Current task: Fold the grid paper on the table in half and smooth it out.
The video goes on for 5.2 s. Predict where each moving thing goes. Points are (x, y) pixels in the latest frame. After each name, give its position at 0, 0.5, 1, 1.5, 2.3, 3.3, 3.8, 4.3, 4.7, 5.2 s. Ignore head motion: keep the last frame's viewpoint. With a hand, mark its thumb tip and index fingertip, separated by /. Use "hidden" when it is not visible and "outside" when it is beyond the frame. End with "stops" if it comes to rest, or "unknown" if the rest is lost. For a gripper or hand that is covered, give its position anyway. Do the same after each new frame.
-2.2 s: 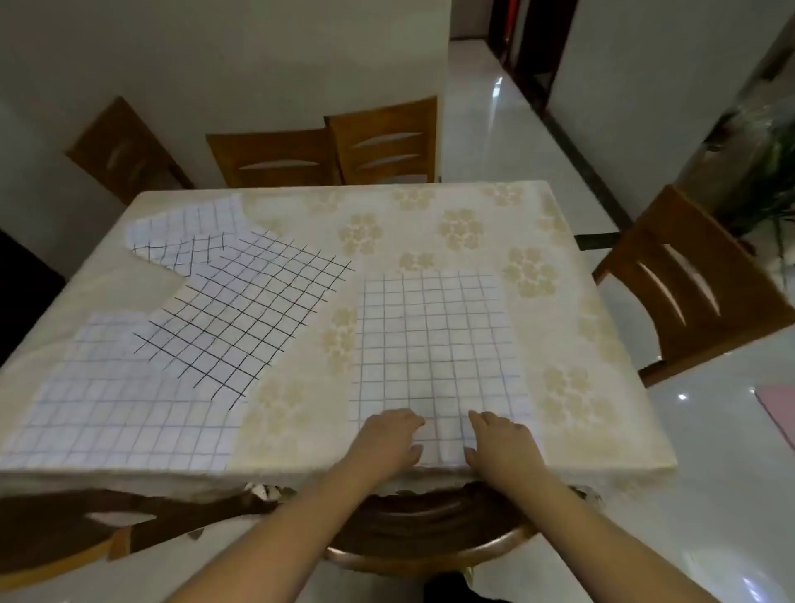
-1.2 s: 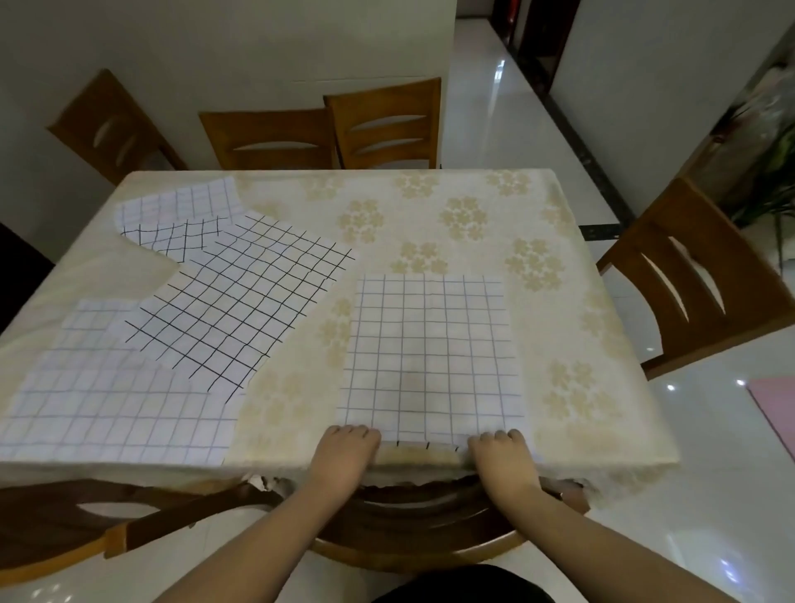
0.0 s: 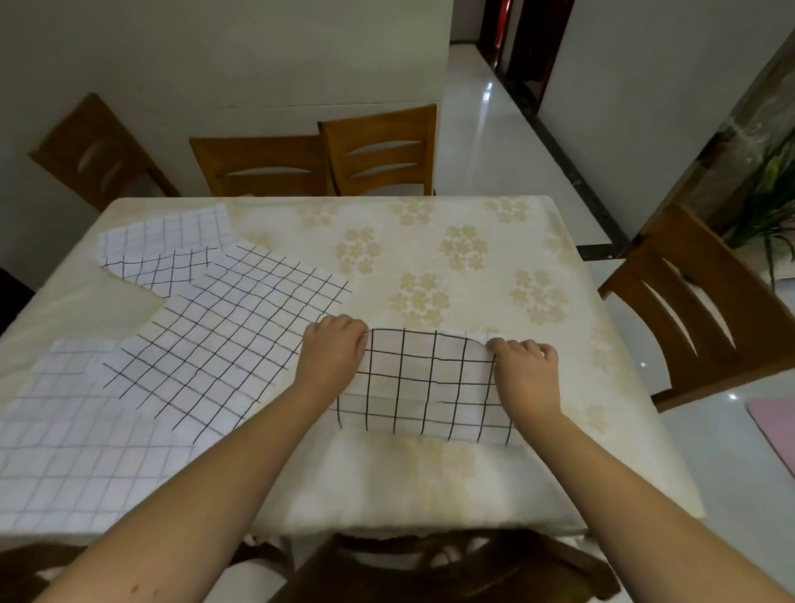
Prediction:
white grid paper sheet: (429, 385) (422, 383) (429, 386) (426, 388) (427, 387) (426, 381) (429, 381) (427, 380) (453, 375) (457, 386)
left hand: (361, 334)/(359, 337) (367, 324)/(366, 315) (404, 383)/(397, 363) (396, 398)/(383, 368) (383, 402)/(374, 377) (337, 415)/(320, 416) (340, 416)/(334, 413) (361, 391)/(356, 378) (438, 393)/(442, 373) (472, 407)/(470, 398)
right hand: (520, 387)/(499, 363) (476, 325)/(460, 322) (419, 375)/(423, 352) (428, 368)/(438, 340) (407, 414)/(412, 389) (468, 417)/(471, 386) (434, 427)/(438, 399) (427, 429)/(428, 421) (462, 385)/(445, 383) (487, 368)/(489, 381)

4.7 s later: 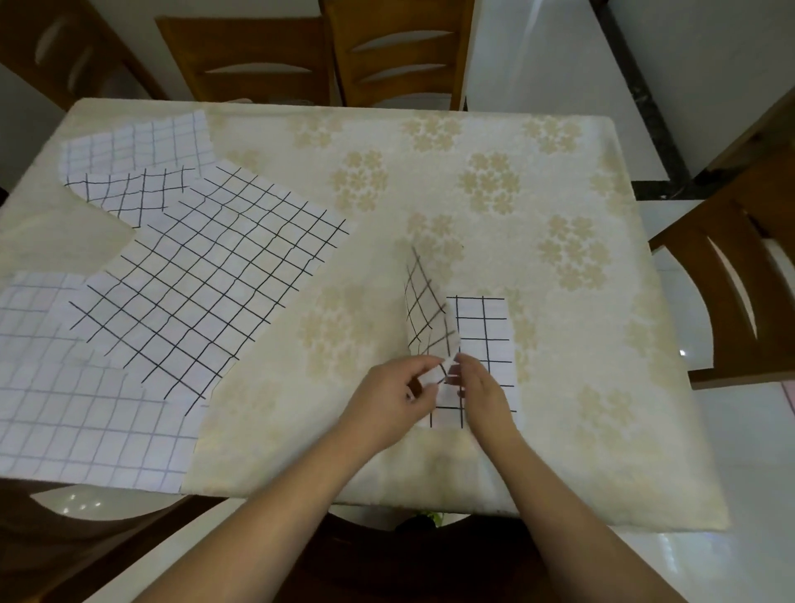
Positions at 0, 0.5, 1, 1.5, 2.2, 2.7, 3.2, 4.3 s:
white grid paper sheet: (457, 348) (465, 356) (461, 361) (449, 360) (442, 363) (441, 363) (443, 362) (442, 355)
left hand: (434, 382)/(441, 357) (475, 394)/(474, 381) (412, 380)/(407, 378) (401, 372)/(397, 365) (405, 400)/(402, 364) (411, 406)/(403, 366) (416, 408)/(400, 366) (415, 413)/(400, 368)
right hand: (467, 365)/(447, 359) (500, 343)/(500, 357) (507, 355)/(511, 347) (511, 348)/(508, 352) (427, 376)/(425, 348) (451, 346)/(461, 315) (398, 347)/(387, 322) (392, 336)/(392, 308)

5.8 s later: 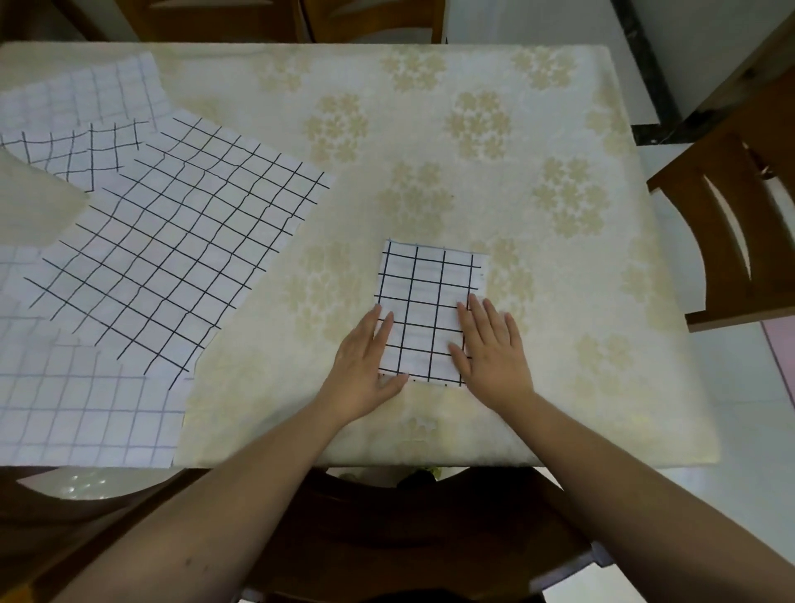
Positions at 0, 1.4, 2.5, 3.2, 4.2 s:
white grid paper sheet: (429, 312) (394, 348) (403, 325) stops
left hand: (408, 373)/(391, 315) (333, 415)/(342, 390) (355, 286)/(354, 282) (385, 333)/(390, 308) (367, 298)/(377, 274)
right hand: (454, 344)/(466, 305) (433, 410)/(430, 406) (457, 307)/(451, 287) (411, 341)/(412, 308) (451, 313)/(462, 291)

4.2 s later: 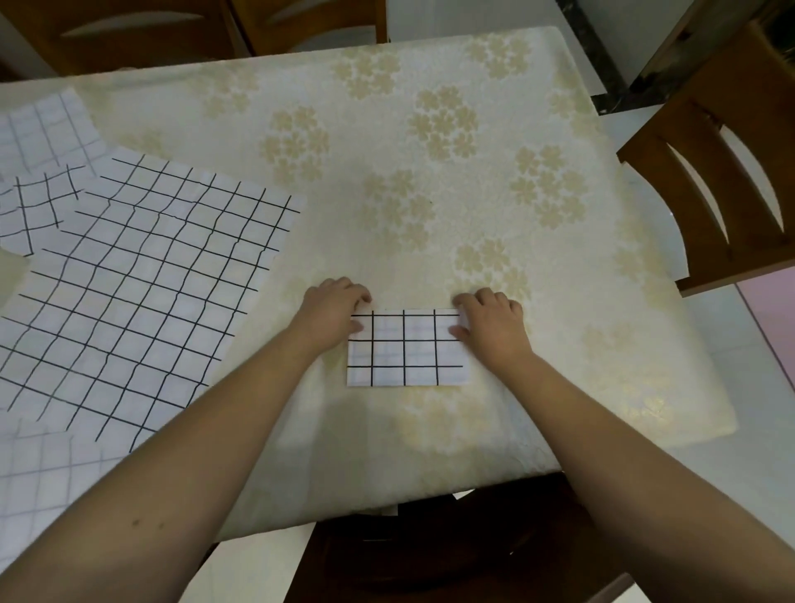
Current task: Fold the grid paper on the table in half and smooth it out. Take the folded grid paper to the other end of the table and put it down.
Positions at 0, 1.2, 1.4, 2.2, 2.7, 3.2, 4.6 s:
white grid paper sheet: (406, 348) (405, 357) (409, 363) (442, 512) outside outside outside
left hand: (361, 324)/(366, 297) (360, 334)/(360, 324) (365, 333)/(365, 318) (365, 471)/(380, 466) (486, 565)/(498, 545) outside outside
right hand: (451, 326)/(458, 301) (444, 340)/(450, 341) (455, 353)/(451, 343) (513, 514)/(500, 494) outside outside outside

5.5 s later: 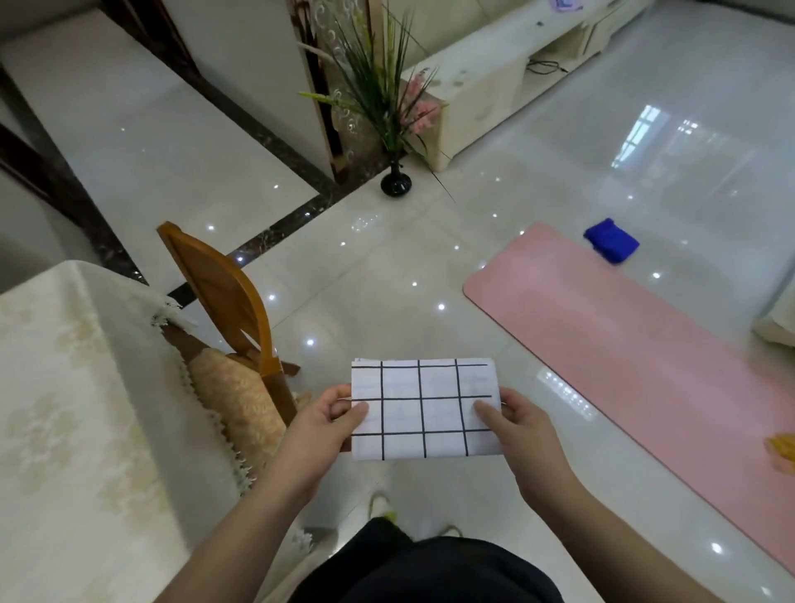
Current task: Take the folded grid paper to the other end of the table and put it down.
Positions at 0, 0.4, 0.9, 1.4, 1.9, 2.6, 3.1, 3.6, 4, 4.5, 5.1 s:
white grid paper sheet: (425, 408) (384, 301) (363, 201) (336, 136) (246, 134) (141, 138) (72, 144) (32, 214) (30, 273) (32, 312) (35, 317)
left hand: (364, 404)/(369, 390) (332, 307)/(333, 295) (318, 214)/(313, 199) (300, 148)/(293, 146) (214, 152)/(210, 150) (118, 160)/(116, 161) (71, 172)/(72, 173) (37, 247)/(43, 246) (31, 304)/(37, 301) (38, 343)/(44, 356) (39, 327)/(16, 347)
right hand: (480, 404)/(473, 392) (427, 287)/(420, 280) (398, 186)/(394, 184) (364, 124)/(357, 116) (267, 119)/(262, 119) (158, 121)/(151, 120) (79, 127)/(67, 128) (33, 196)/(18, 195) (31, 252)/(30, 255) (19, 291)/(24, 291) (31, 316)/(16, 336)

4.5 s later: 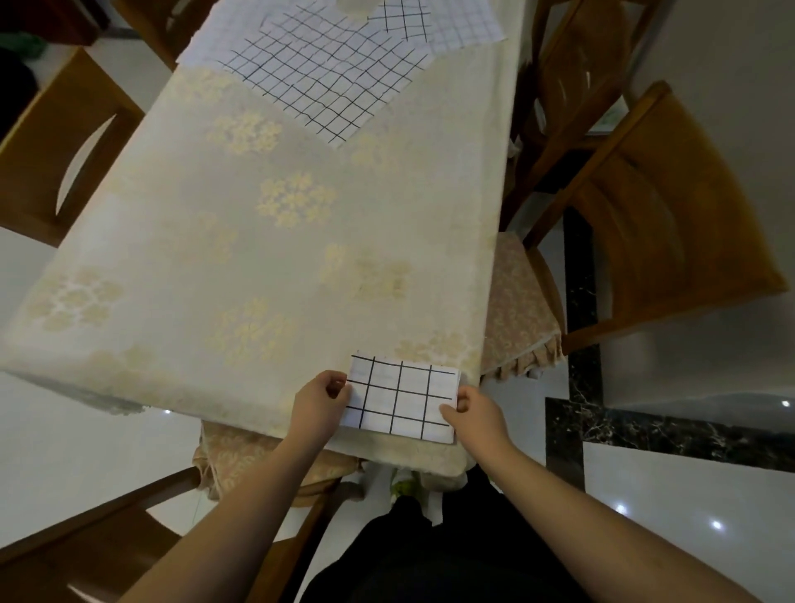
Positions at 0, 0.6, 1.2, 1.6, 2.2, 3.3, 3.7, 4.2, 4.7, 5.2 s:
left hand: (347, 383)/(342, 376) (376, 393)/(379, 360) (364, 395)/(347, 351) (366, 393)/(347, 350) (381, 398)/(366, 356) outside outside outside outside outside
right hand: (441, 404)/(448, 405) (385, 397)/(395, 366) (410, 403)/(443, 368) (408, 403)/(439, 358) (436, 408)/(448, 376) outside/(357, 587) outside outside outside outside

